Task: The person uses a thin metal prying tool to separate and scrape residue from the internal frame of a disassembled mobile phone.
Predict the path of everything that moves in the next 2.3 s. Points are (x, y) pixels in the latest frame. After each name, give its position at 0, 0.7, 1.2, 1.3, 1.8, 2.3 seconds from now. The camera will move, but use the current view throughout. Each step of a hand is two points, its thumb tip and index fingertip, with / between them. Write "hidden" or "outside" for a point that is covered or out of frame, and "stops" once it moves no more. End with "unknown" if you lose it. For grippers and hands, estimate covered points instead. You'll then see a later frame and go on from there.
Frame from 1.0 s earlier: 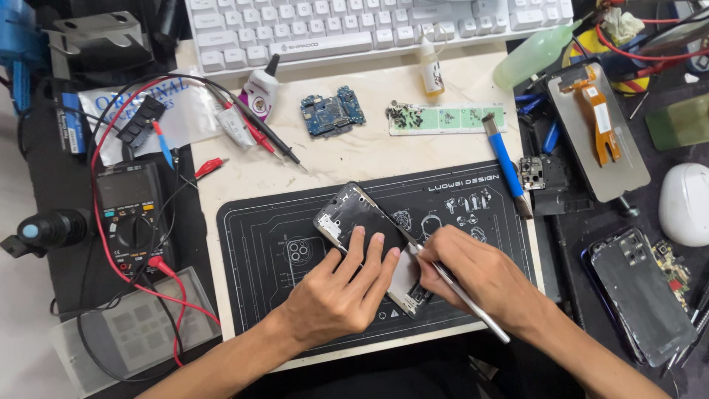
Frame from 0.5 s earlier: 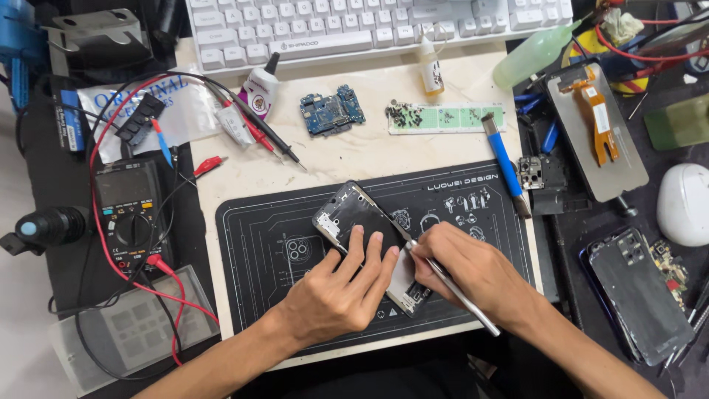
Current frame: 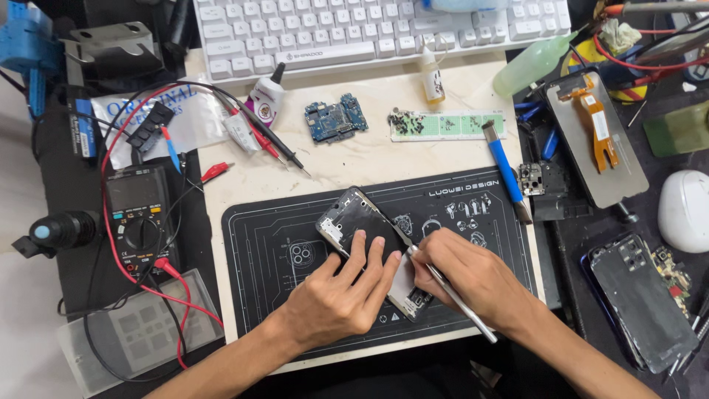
thin silver metal prying tool: (448, 289) (451, 289) (453, 286) (457, 287) (453, 288) (469, 281)
right hand: (414, 275)/(423, 260) (414, 275)/(432, 266) (418, 270)/(433, 260) (418, 278)/(431, 265) (417, 268)/(430, 258) (431, 263)/(434, 243)

